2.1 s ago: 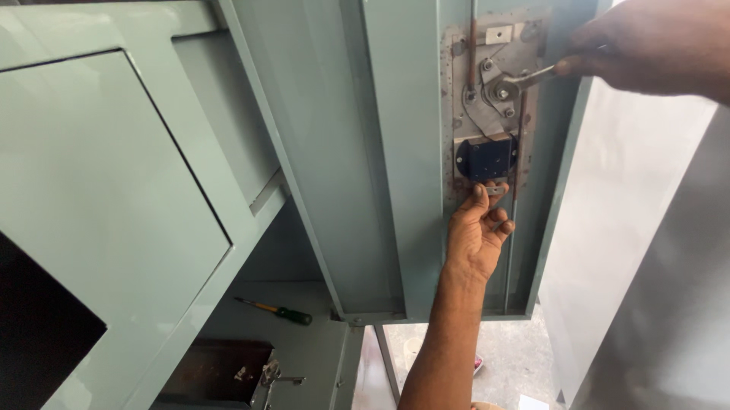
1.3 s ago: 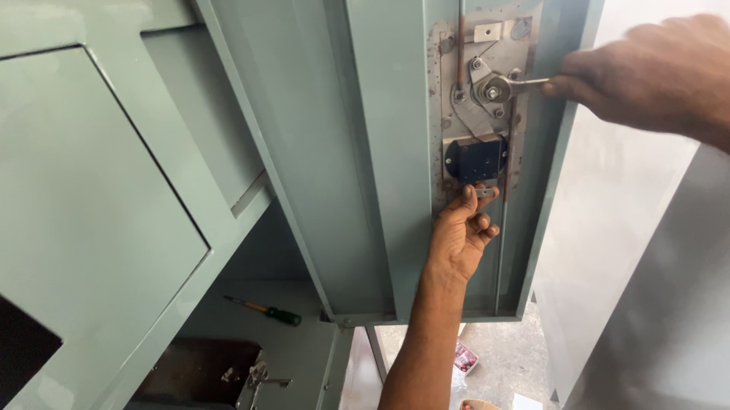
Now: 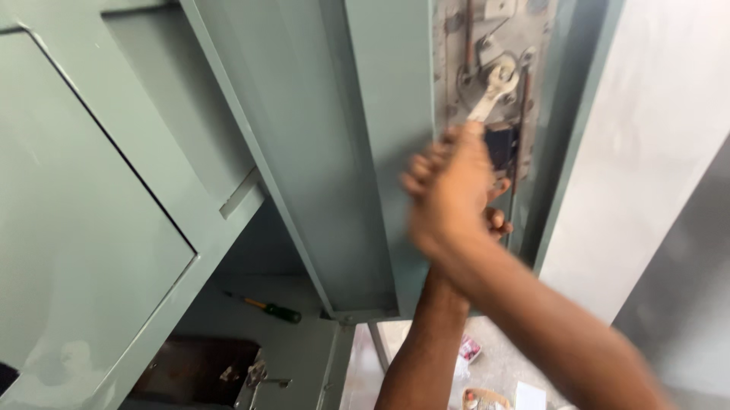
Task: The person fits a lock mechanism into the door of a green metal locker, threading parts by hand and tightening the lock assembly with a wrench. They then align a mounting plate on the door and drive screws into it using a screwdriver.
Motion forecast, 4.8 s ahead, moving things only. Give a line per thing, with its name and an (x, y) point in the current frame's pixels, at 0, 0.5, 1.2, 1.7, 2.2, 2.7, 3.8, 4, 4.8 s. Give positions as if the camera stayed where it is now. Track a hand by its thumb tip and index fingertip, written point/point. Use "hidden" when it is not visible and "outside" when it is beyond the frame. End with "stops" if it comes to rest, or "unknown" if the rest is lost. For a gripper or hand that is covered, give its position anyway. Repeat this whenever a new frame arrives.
steel open-end wrench: (485, 105) (554, 92) (542, 62) (534, 101) (512, 108) (369, 320) (299, 337) (299, 337) hidden
green metal locker door: (399, 142) (405, 139) (412, 141) (406, 141) (402, 145) (403, 149) (403, 149) (403, 149) (266, 279)
bunch of keys: (260, 378) (260, 378) (260, 378) (260, 378) (260, 378) (260, 378) (322, 391) (370, 379) outside
left hand: (464, 193)/(487, 187) (473, 181)/(485, 183) (480, 179)/(491, 183) (481, 180)/(493, 186) (474, 182)/(486, 183) (426, 291)/(430, 295) (350, 382)/(312, 367) (385, 335)/(374, 321) outside
right hand: (482, 118)/(449, 117) (586, 115)/(588, 106) (582, 61)/(622, 47) (552, 118)/(544, 144) (525, 124)/(507, 153) (409, 331)/(394, 313) (341, 395)/(339, 377) (535, 251)/(527, 237) (363, 198)/(330, 186)

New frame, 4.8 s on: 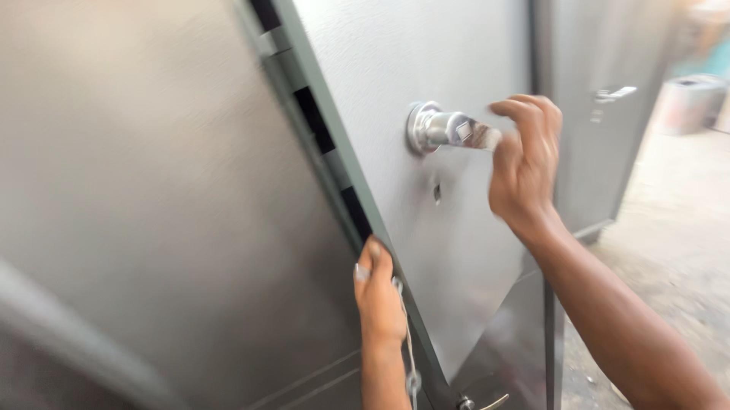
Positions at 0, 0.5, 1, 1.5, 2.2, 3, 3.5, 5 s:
green metal locker door: (451, 171) (432, 168) (427, 188) (437, 187) (435, 183) (438, 174) (453, 195) (528, 213)
bunch of keys: (399, 307) (375, 274) (378, 301) (424, 295) (448, 205) (425, 197) (437, 194) (393, 247)
left hand: (376, 242)/(400, 228) (343, 241)/(364, 210) (331, 278)/(323, 233) (391, 287)/(335, 232) (366, 238)/(357, 213) (385, 226)/(382, 218) (412, 254)/(408, 238) (608, 368)/(604, 358)
right hand: (512, 135)/(501, 121) (439, 145)/(459, 123) (427, 204)/(444, 181) (422, 290)/(422, 282) (446, 205)/(451, 211) (419, 201)/(434, 201) (463, 191)/(449, 185) (395, 234)/(403, 247)

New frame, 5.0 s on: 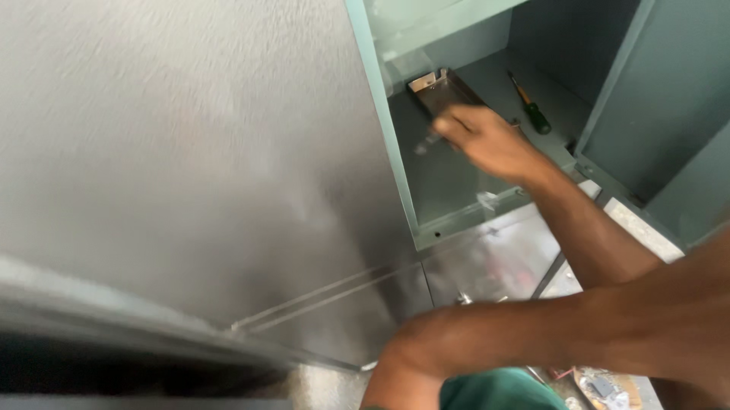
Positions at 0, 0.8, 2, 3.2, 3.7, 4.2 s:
bunch of keys: (428, 141) hidden (385, 140) (385, 140) (385, 140) hidden
green metal lock cover plate: (447, 96) (447, 96) (447, 96) (524, 329) (547, 346) (666, 344)
left hand: outside (462, 183)/(449, 171) (457, 203)/(450, 191) (486, 343)/(520, 352) (482, 315)/(530, 318) (663, 330)/(651, 281)
right hand: (440, 125)/(446, 143) (475, 132)/(467, 133) (504, 203)/(510, 206) (653, 371)/(617, 367) (571, 337)/(576, 316) (639, 333)/(615, 309)

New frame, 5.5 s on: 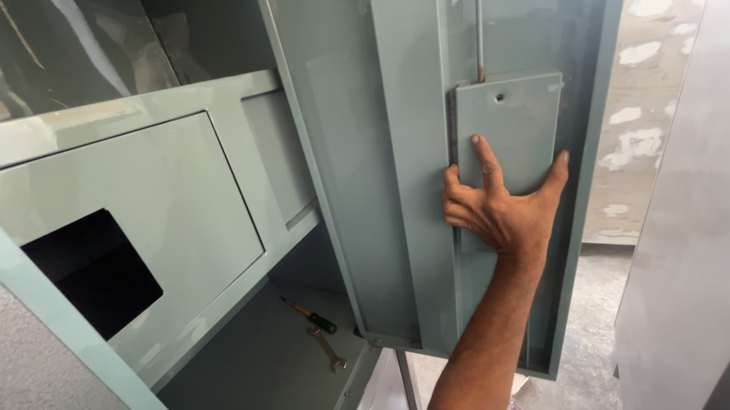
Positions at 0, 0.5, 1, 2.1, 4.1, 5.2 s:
green metal lock cover plate: (506, 159) (510, 159) (518, 157) (524, 157) hidden (497, 178)
small screw: hidden (579, 248) (513, 96) (518, 100) hidden hidden
left hand: (563, 164)/(480, 138) (565, 165)/(483, 137) (581, 164)/(496, 139) (585, 169)/(500, 136) (534, 338)/(490, 298) (478, 269)/(492, 249)

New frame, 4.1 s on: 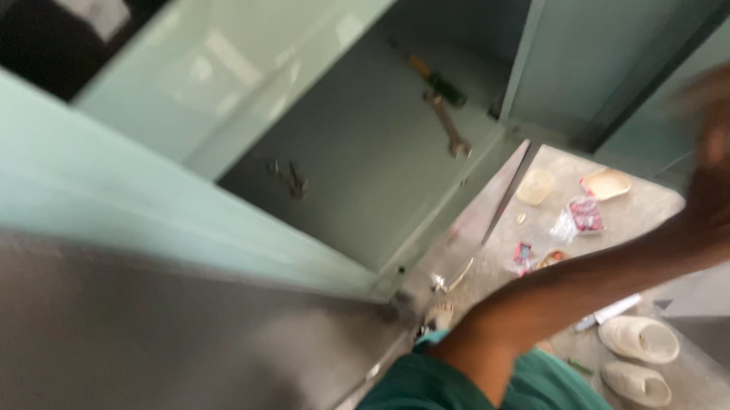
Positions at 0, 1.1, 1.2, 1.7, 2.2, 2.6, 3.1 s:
small screw: hidden outside outside (708, 223) (679, 220) outside outside
right hand: (554, 175)/(564, 166) outside outside (713, 251)/(702, 229) (684, 246)/(675, 226) outside outside

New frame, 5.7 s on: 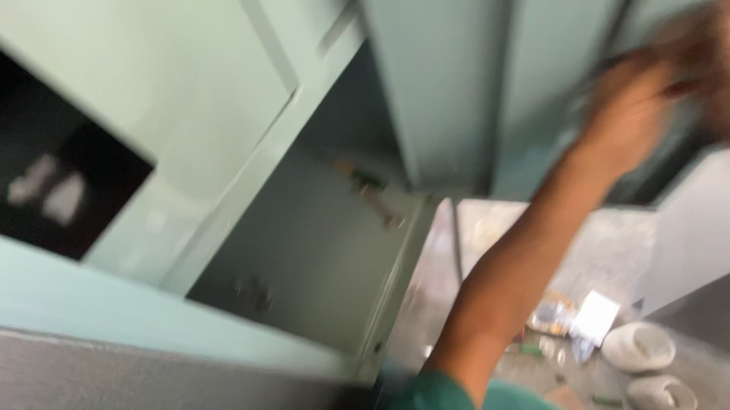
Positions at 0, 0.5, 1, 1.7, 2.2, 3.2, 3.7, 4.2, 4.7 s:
green-handled screwdriver: (358, 175) (358, 175) (355, 171) (726, 211) hidden hidden hidden outside outside
left hand: (659, 37)/(690, 38) (544, 109)/(551, 108) (353, 229)/(344, 225) (625, 150)/(671, 125) outside outside outside unknown
right hand: (653, 39)/(705, 38) (588, 107)/(601, 102) (371, 185)/(383, 174) (706, 242)/outside unknown

